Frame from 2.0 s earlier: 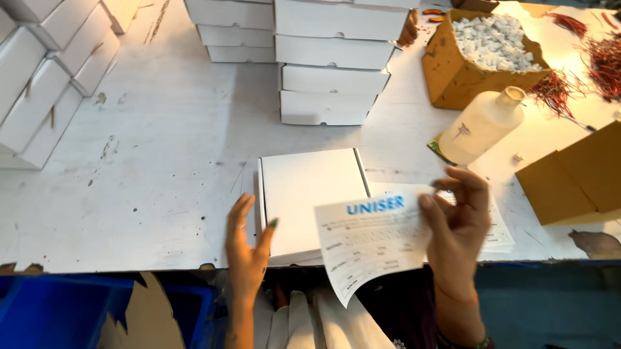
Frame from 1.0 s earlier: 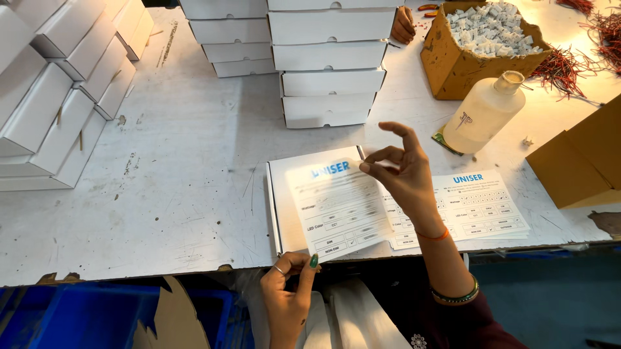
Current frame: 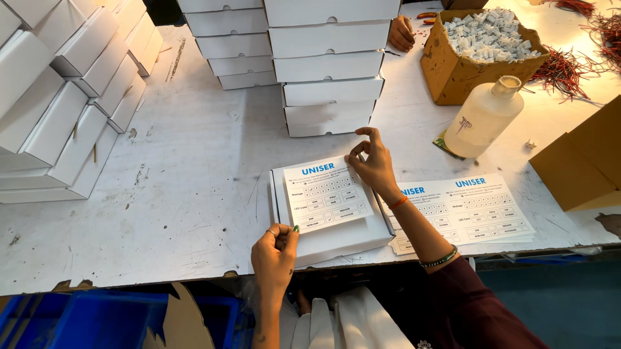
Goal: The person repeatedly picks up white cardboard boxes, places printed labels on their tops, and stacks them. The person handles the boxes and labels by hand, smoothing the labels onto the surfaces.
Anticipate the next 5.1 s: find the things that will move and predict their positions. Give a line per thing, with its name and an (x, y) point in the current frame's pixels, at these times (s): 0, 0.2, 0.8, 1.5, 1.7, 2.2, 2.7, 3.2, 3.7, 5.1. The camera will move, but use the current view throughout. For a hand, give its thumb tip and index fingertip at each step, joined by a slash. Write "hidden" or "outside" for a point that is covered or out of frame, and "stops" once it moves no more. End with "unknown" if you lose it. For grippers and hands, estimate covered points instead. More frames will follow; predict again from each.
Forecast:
left hand: (296, 230)/(296, 237) (296, 229)/(295, 238) (295, 231)/(295, 237) (299, 230)/(292, 237) (296, 231)/(290, 239) (299, 229)/(288, 224) (374, 222)/(350, 183) (317, 175)/(301, 151) (341, 188)/(332, 163) (323, 236)/(307, 204)
right hand: (348, 158)/(358, 134) (347, 160)/(358, 136) (347, 159)/(357, 136) (344, 165)/(355, 140) (342, 165)/(351, 142) (350, 162)/(351, 144) (359, 157)/(352, 143) (360, 156)/(353, 142) (364, 148)/(358, 140) (329, 226)/(319, 199)

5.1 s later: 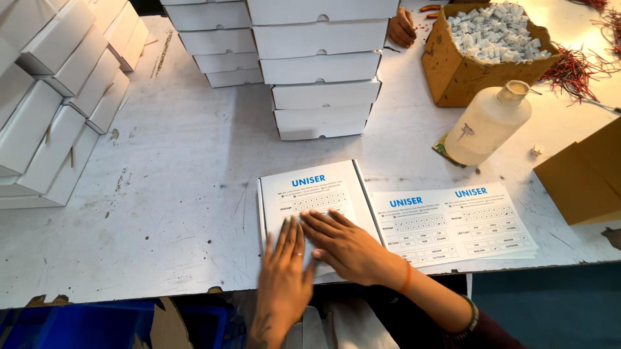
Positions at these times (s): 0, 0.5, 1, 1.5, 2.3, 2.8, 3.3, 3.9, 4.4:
printed UNISER label: (313, 206) (315, 207) (312, 205) (320, 180) (303, 214) (300, 224) stops
white cardboard box: (315, 215) (315, 215) (314, 214) (320, 193) (307, 225) (306, 234) stops
left hand: (313, 254)/(295, 220) (294, 196)/(281, 168) (302, 248)/(287, 212) (328, 205)/(326, 175) (278, 244)/(260, 207) (283, 275)/(262, 224) (275, 250)/(263, 223) (309, 274)/(269, 247) (291, 236)/(257, 209)
right hand: (318, 246)/(308, 214) (315, 192)/(314, 163) (339, 231)/(343, 192) (340, 215)/(350, 184) (349, 222)/(355, 190) (348, 236)/(352, 200) (341, 235)/(353, 199) (342, 235)/(350, 203) (342, 237)/(348, 204)

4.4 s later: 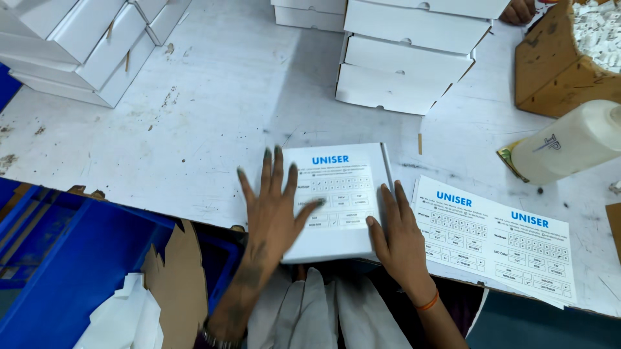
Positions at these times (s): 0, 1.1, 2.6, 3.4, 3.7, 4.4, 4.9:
left hand: (320, 202)/(293, 166) (318, 230)/(291, 195) (358, 199)/(351, 169) (288, 179)/(293, 159) (286, 183)/(293, 162) (282, 185)/(286, 161) (280, 186)/(284, 162)
right hand: (371, 218)/(386, 187) (369, 219)/(385, 187) (368, 219)/(389, 187) (279, 291)/(292, 245) (355, 263)/(362, 233) (346, 263)/(356, 230) (291, 288)/(307, 240)

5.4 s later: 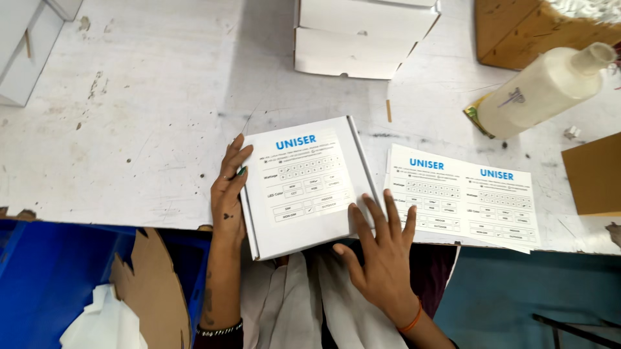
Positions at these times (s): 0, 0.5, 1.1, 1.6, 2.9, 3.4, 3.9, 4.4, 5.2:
printed UNISER label: (304, 175) (301, 175) (307, 188) (306, 183) hidden hidden hidden hidden hidden
white cardboard box: (308, 186) (301, 186) (306, 203) (304, 195) outside outside stops
left hand: (247, 173)/(253, 149) (246, 175)/(256, 152) (251, 177)/(261, 159) (252, 208)/(239, 186) outside (60, 61)/outside (15, 54)/outside outside outside
right hand: (339, 243)/(356, 205) (327, 180)/(341, 149) (348, 239)/(354, 200) (346, 249)/(378, 194) outside (267, 126)/(265, 102) (261, 127)/(259, 108) stops

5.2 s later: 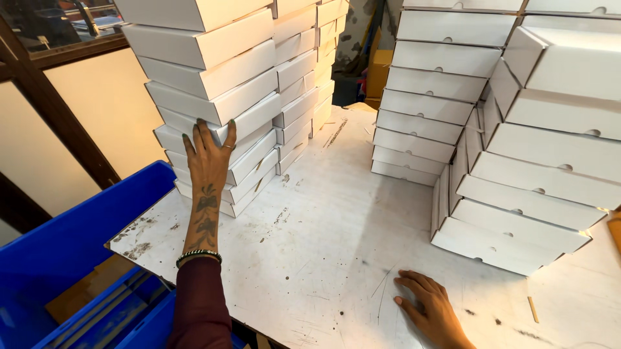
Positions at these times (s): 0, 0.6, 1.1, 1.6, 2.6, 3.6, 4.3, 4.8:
stack of three white boxes: (199, 34) (199, 34) (199, 34) (196, 39) (349, 171) (326, 220) (318, 222) (319, 227)
stack of two white boxes: (213, 105) (210, 119) (213, 123) (221, 123) (341, 296) (306, 314) (323, 323) (342, 341)
left hand: (233, 138)/(233, 114) (214, 163)/(210, 137) (217, 164)/(180, 135) (190, 136)/(187, 148) (271, 300)/(291, 284) (244, 252)/(253, 258) outside/(290, 328) (196, 251)/(228, 232)
right hand: (398, 298)/(397, 278) (398, 298)/(399, 280) (294, 123)/(294, 131) (269, 97)/(267, 108) (410, 297)/(390, 278) outside (410, 269)/(393, 259) (434, 247)/(399, 229)

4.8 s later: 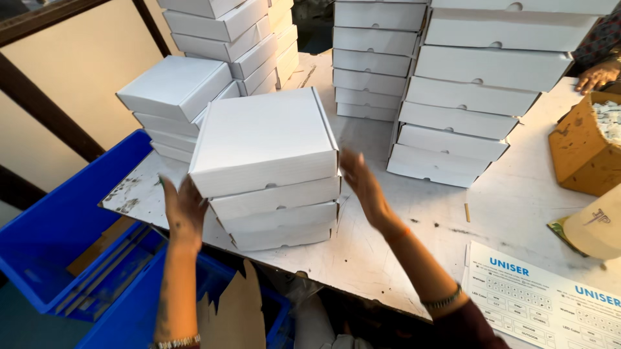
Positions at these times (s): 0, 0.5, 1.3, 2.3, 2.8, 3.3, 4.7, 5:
stack of three white boxes: (269, 155) (292, 162) (398, 222) (368, 220) (369, 215) (361, 210) (352, 202) (352, 202)
sheet of two UNISER labels: (548, 302) (548, 302) (548, 302) (548, 302) (548, 302) (548, 302) (535, 338) (496, 322)
left hand: (165, 180)/(197, 171) (209, 151)/(236, 130) (338, 209)/(348, 203) (308, 201)/(324, 204) (303, 196)/(320, 198) (298, 207)/(310, 206) (436, 309)/(436, 289) (456, 301)/(460, 302)
right hand: (360, 159)/(341, 152) (381, 132)/(344, 137) (480, 234)/(451, 224) (443, 250)/(434, 233) (446, 251)/(436, 231) (432, 246)/(425, 233) outside outside

